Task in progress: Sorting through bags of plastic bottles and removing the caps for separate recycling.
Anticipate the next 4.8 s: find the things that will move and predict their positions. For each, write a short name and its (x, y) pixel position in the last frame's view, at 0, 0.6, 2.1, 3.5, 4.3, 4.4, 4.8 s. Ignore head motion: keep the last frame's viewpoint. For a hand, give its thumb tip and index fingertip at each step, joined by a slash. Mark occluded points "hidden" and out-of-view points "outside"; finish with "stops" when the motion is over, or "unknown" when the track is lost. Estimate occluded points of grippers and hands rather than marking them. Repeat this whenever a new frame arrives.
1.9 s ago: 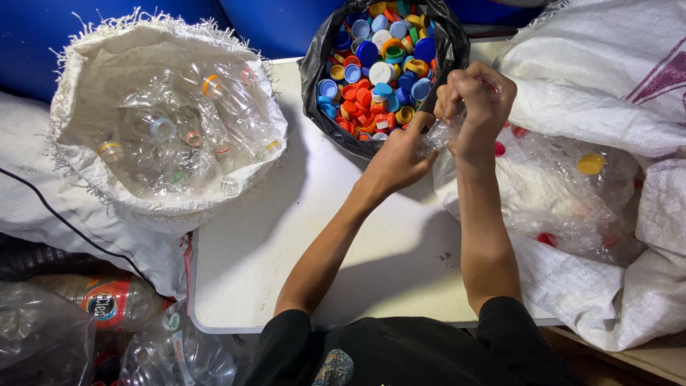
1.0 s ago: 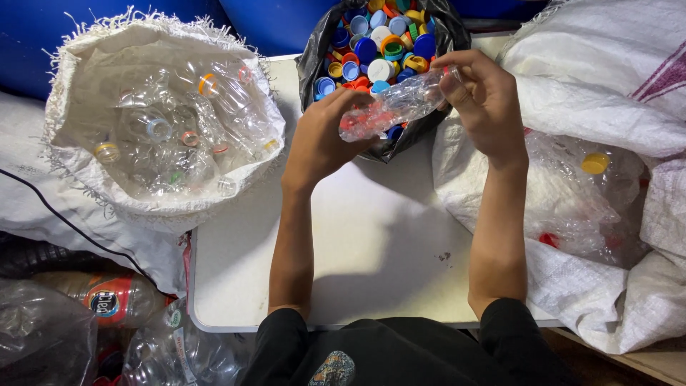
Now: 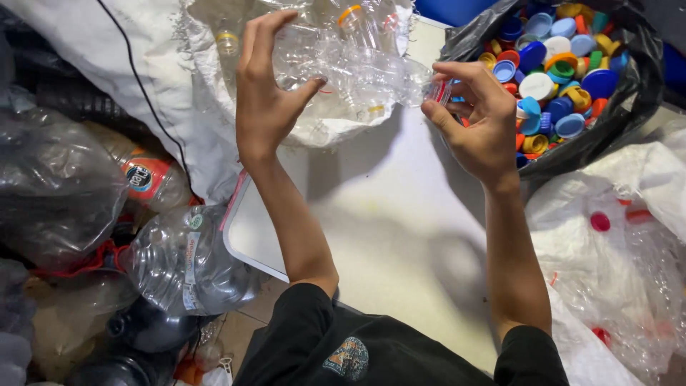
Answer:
clear capless bottle with red neck ring: (367, 77) (290, 70) (273, 39) stops
left hand: (323, 81)/(298, 15) (208, 82)/(200, 32) (146, 88)/(122, 56) (484, 86)/(491, 66) (638, 240)/(677, 217) (641, 242)/(682, 218) (663, 245)/outside
right hand: (424, 104)/(436, 67) (320, 84)/(311, 54) (185, 96)/(158, 70) (524, 139)/(555, 108) outside outside outside

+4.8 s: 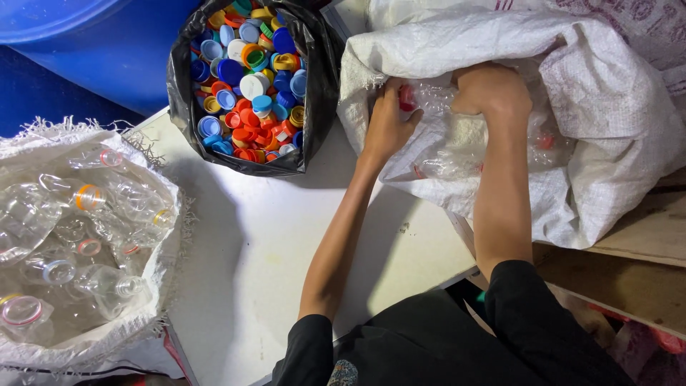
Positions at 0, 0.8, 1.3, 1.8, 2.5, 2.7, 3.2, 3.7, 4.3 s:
crumpled clear bottle with orange-red cap: (442, 100) (291, 135) (184, 189) (177, 187) (143, 233) (141, 223) (139, 207) (138, 206) (132, 194)
left hand: (419, 111)/(404, 73) (285, 148)/(268, 102) (159, 177)/(164, 180) (156, 159)/(170, 162) (62, 257)/(100, 244) (62, 239)/(100, 230) (61, 201)/(91, 199) (57, 201)/(87, 199) (55, 182)/(81, 178)
right hand: (470, 105)/(461, 78) (311, 161)/(306, 124) (218, 217)/(207, 189) (200, 211)/(191, 180) (222, 248)/(217, 220) (216, 242)/(214, 212) (205, 213)/(197, 188) (203, 194)/(200, 175) (186, 196)/(174, 158)

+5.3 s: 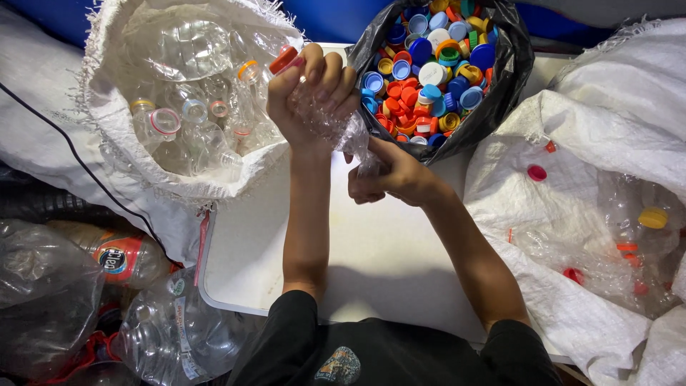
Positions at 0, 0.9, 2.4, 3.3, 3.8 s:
crumpled clear bottle with orange-red cap: (330, 116) (353, 94) (368, 101) stops
left hand: (288, 70)/(308, 84) (330, 41)/(339, 54) (376, 60)/(378, 66) (381, 56)/(377, 70) (385, 70)/(380, 83)
right hand: (355, 187)/(348, 159) (358, 130)/(377, 102) (372, 129)/(385, 115) (359, 137)/(379, 113) (356, 139)/(372, 120)

